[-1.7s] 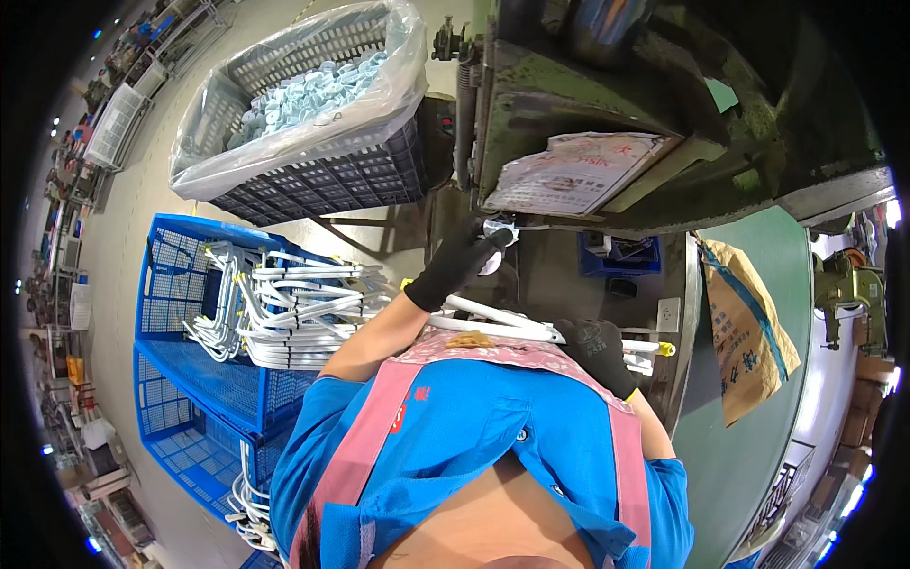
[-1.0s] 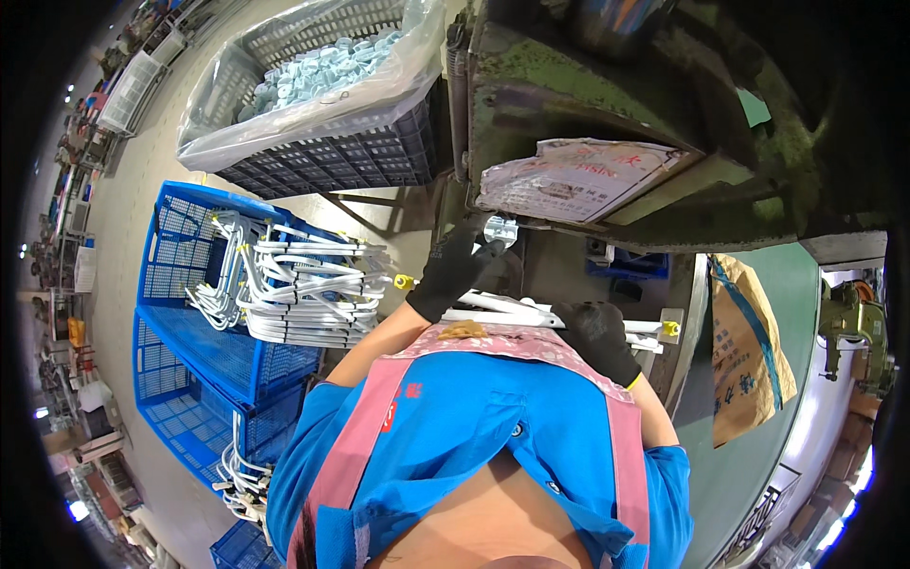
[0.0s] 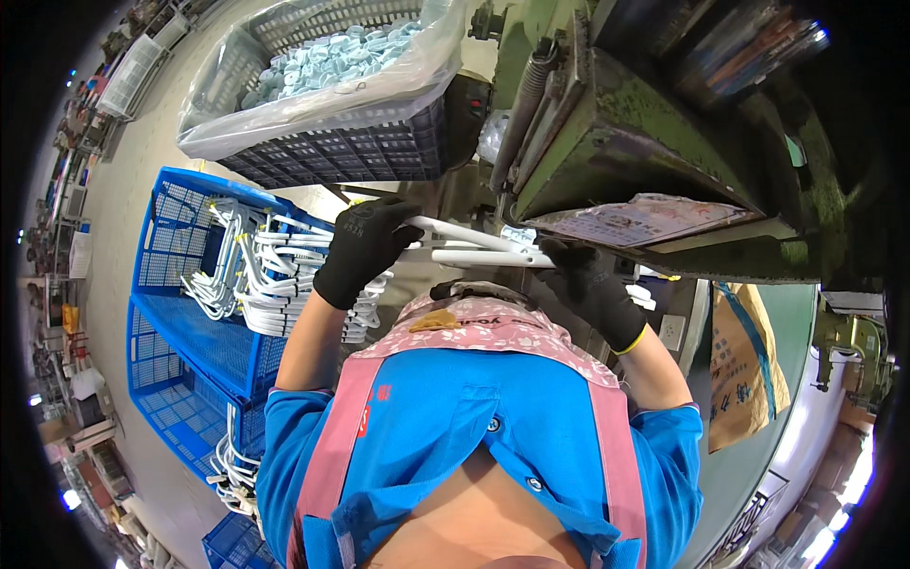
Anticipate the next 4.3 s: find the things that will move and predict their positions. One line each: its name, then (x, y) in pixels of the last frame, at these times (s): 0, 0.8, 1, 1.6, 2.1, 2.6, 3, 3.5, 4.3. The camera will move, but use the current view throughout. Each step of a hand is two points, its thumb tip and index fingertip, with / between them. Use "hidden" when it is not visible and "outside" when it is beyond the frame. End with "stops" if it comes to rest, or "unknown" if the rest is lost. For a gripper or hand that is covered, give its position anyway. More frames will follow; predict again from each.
white folding tube frame with yellow feet: (503, 252) (498, 235) (500, 236) (494, 229) (503, 235) (502, 234) (505, 234) (526, 243) (512, 241)
pale blue round plastic hinge half: hidden hidden hidden hidden hidden (449, 294) (448, 241) (508, 232) (515, 234)
left hand: (415, 231)/(415, 211) (419, 196)/(424, 176) (419, 198)/(424, 177) (422, 190)/(429, 168) (423, 210)/(427, 192) (459, 313)/(474, 282) (412, 217)/(463, 221) (516, 254)/(514, 212) (477, 222)/(482, 194)
right hand: (540, 278)/(539, 247) (536, 256)/(535, 237) (537, 262)/(536, 242) (543, 261)/(534, 232) (551, 281)/(561, 249) (546, 277)/(560, 246) (549, 272)/(557, 240) (543, 271)/(557, 242) (551, 265)/(562, 247)

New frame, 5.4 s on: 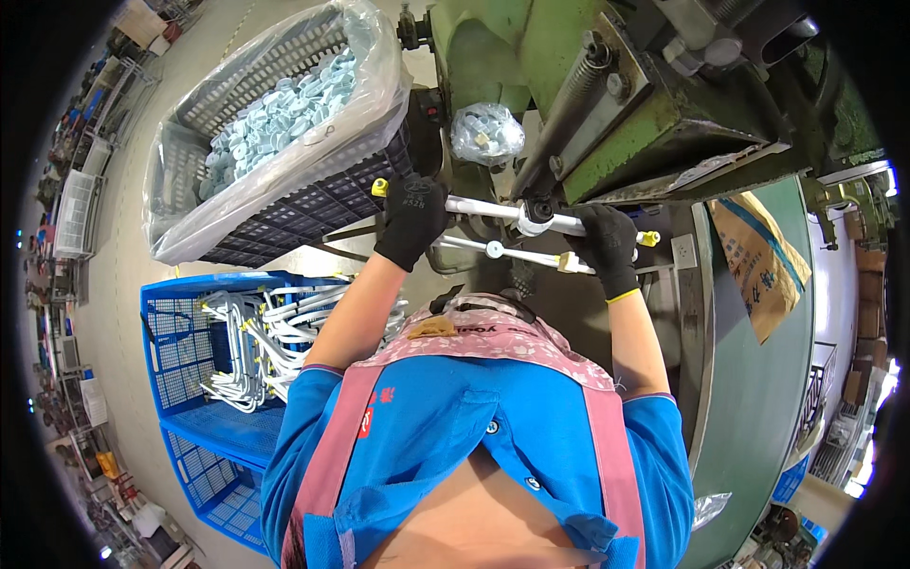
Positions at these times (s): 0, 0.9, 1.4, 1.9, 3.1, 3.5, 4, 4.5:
white folding tube frame with yellow feet: (515, 222) (529, 333) (487, 443) outside outside outside outside (535, 536)
pale blue round plastic hinge half: (530, 228) (559, 329) (516, 430) outside outside outside (532, 566) (546, 509)
pale blue round plastic hinge half: (533, 215) (554, 322) (510, 434) outside outside outside (532, 568) (546, 511)
left hand: (445, 206)/(441, 195) (478, 363)/(473, 342) (481, 515)/(452, 536) outside outside outside (594, 560)/(592, 560) (598, 544)/(598, 544)
right hand: (569, 231)/(575, 213) (584, 322)/(579, 306) (547, 431)/(536, 429) outside outside outside outside outside

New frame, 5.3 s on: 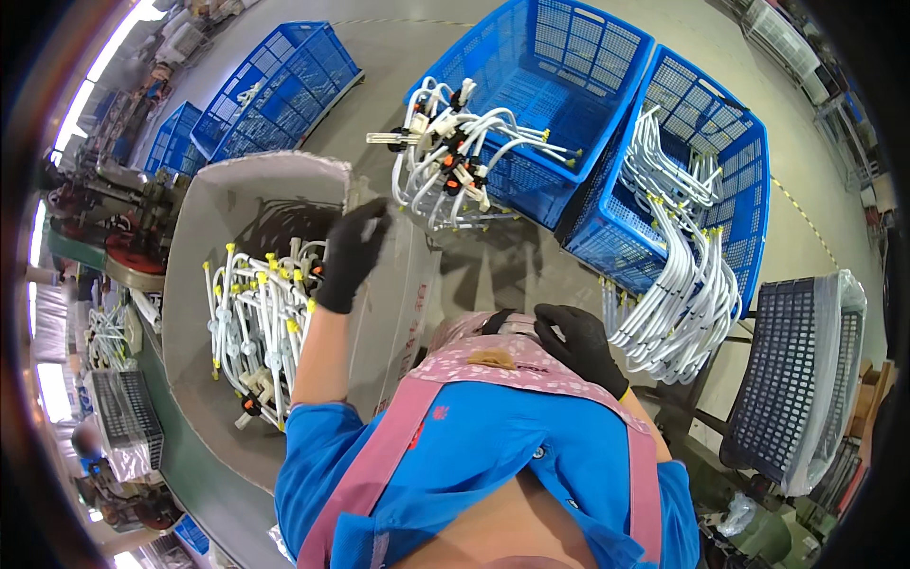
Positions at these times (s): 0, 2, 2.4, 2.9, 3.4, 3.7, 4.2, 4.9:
white U-shaped tube with black and orange latch: hidden (477, 156) (571, 169) (565, 196) (553, 202) (546, 190) (544, 160) (696, 356)
plain white U-shaped tube with yellow tips: hidden hidden hidden hidden (720, 330) (747, 367) (735, 482) (639, 489)
left hand: (388, 220)/(384, 205) (506, 87)/(499, 88) (585, 136)/(578, 141) (577, 192)/(568, 194) (566, 204)/(556, 203) (564, 191)/(553, 191) (552, 171)/(558, 165) (664, 315)/(700, 318)
right hand: (541, 329)/(542, 312) (806, 247)/(802, 233) (843, 326)/(842, 312) (680, 331)/(694, 334) (696, 341)/(702, 339) (741, 354)/(742, 349) (728, 472)/(737, 464) (654, 548)/(652, 557)

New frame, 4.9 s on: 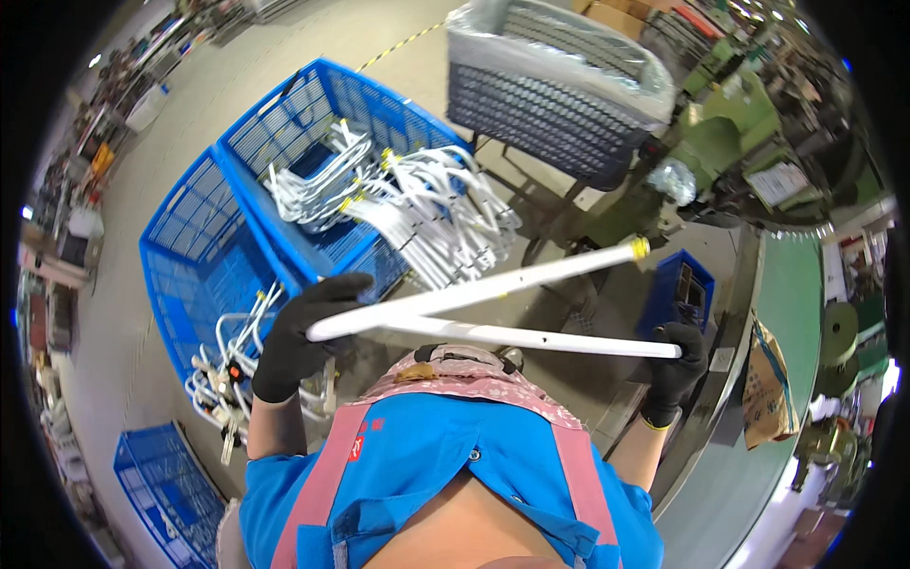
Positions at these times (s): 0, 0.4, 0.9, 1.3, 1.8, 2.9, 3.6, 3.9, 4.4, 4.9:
white U-shaped tube with black and orange latch: (405, 307) (596, 311) (633, 257) (620, 246) (617, 229) (622, 220) (647, 273) (650, 286) (649, 237) (644, 198)
plain white U-shaped tube with yellow tips: (576, 343) (627, 353) (623, 310) (611, 261) (602, 233) (609, 226) (657, 300) (660, 313) (666, 274) (659, 247)
pale blue round plastic hinge half: hidden hidden hidden hidden hidden (606, 72) (696, 211) (682, 223) stops
pale blue round plastic hinge half: hidden hidden hidden hidden (599, 115) hidden hidden hidden (600, 202) (614, 166)
left hand: (351, 343)/(361, 303) (555, 321)/(573, 297) (612, 213)/(626, 200) (568, 85)/(563, 81) (600, 123)/(599, 121) (599, 86)/(597, 82) (683, 229)/(685, 212) (665, 238)/(669, 221) (617, 213)/(612, 205) (631, 180)/(624, 168)
right hand: (656, 330)/(665, 335) (655, 356)/(662, 355) (658, 348)/(660, 341) (658, 314)/(659, 305) (645, 280)/(654, 280) (649, 274)/(659, 270) (683, 318)/(682, 312) (686, 328)/(686, 325) (688, 291)/(690, 274) (687, 266)/(689, 250)

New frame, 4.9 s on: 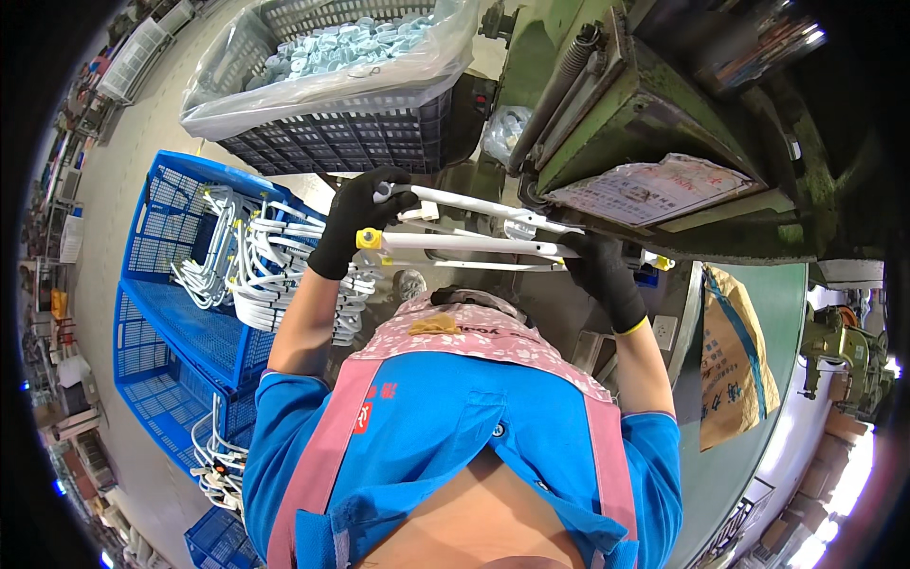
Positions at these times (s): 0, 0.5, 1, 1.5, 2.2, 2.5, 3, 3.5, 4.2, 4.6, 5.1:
white U-shaped tube with black and orange latch: (455, 202) (458, 212) (457, 207) (460, 214) (464, 214) (465, 213) (463, 214) (458, 212) (433, 211) (427, 205) (475, 213)
plain white U-shaped tube with yellow tips: (512, 248) (516, 259) (510, 253) (531, 219) (534, 229) (529, 233) (537, 241) (538, 238) (541, 246) (542, 254) (550, 246)
pale blue round plastic hinge half: (382, 192) (392, 198) (406, 205) (389, 211) (389, 209) (387, 205) (484, 330) (484, 306) (515, 221) (522, 226) (521, 229)
left hand: (414, 199)/(405, 181) (417, 205)/(407, 196) (415, 209)/(412, 190) (413, 212)/(405, 195) (413, 210)/(404, 194) (410, 204)/(401, 189) (499, 319)/(508, 325) (489, 311)/(501, 300) (518, 237)/(520, 199) (521, 249)/(532, 205) (447, 205)/(462, 173)
right hand: (564, 257)/(559, 237) (559, 268)/(551, 251) (561, 280)/(564, 258) (559, 240)/(557, 226) (552, 291)/(557, 252) (539, 286)/(561, 241) (545, 270)/(570, 227) (549, 260)/(562, 235) (554, 266)/(570, 224) (553, 271)/(570, 234) (564, 261)/(578, 245)

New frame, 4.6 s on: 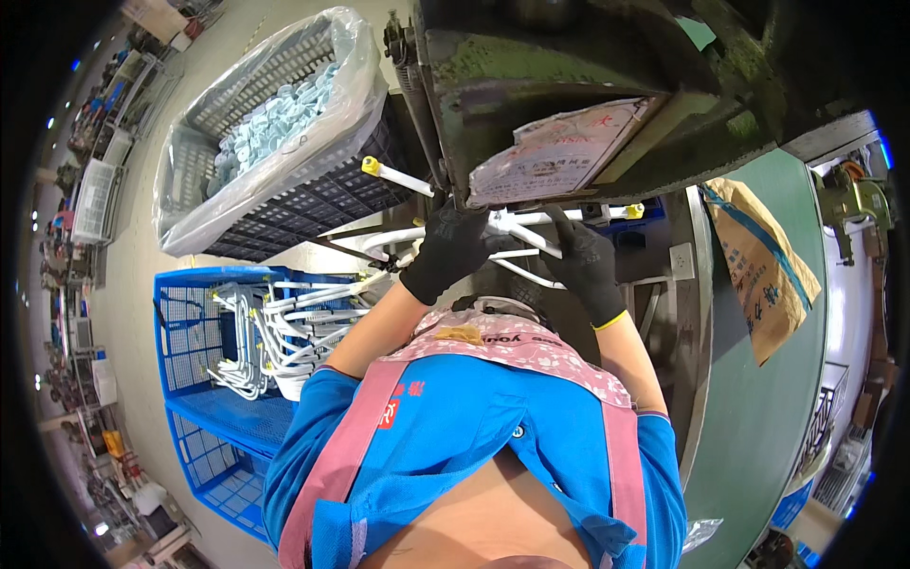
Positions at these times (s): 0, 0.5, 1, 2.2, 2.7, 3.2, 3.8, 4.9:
white U-shaped tube with black and orange latch: (405, 238) (452, 226) (457, 226) (520, 280) (535, 320) (477, 314) (433, 278) (434, 277)
plain white U-shaped tube with yellow tips: (530, 238) (535, 228) (540, 225) (556, 260) (574, 310) (495, 289) (457, 267) (463, 269)
left hand: (507, 242)/(500, 197) (423, 229)/(424, 195) (418, 221)/(426, 201) (509, 285)/(518, 259) (424, 304)/(422, 283) (323, 269)/(323, 269) (293, 149)/(286, 140) (303, 142)/(303, 136)
right hand: (548, 250)/(548, 209) (555, 235)/(562, 214) (560, 230)/(574, 217) (533, 326)/(531, 304) (607, 313)/(605, 301) (568, 309)/(567, 288) (526, 321)/(522, 299) (511, 321)/(516, 300)

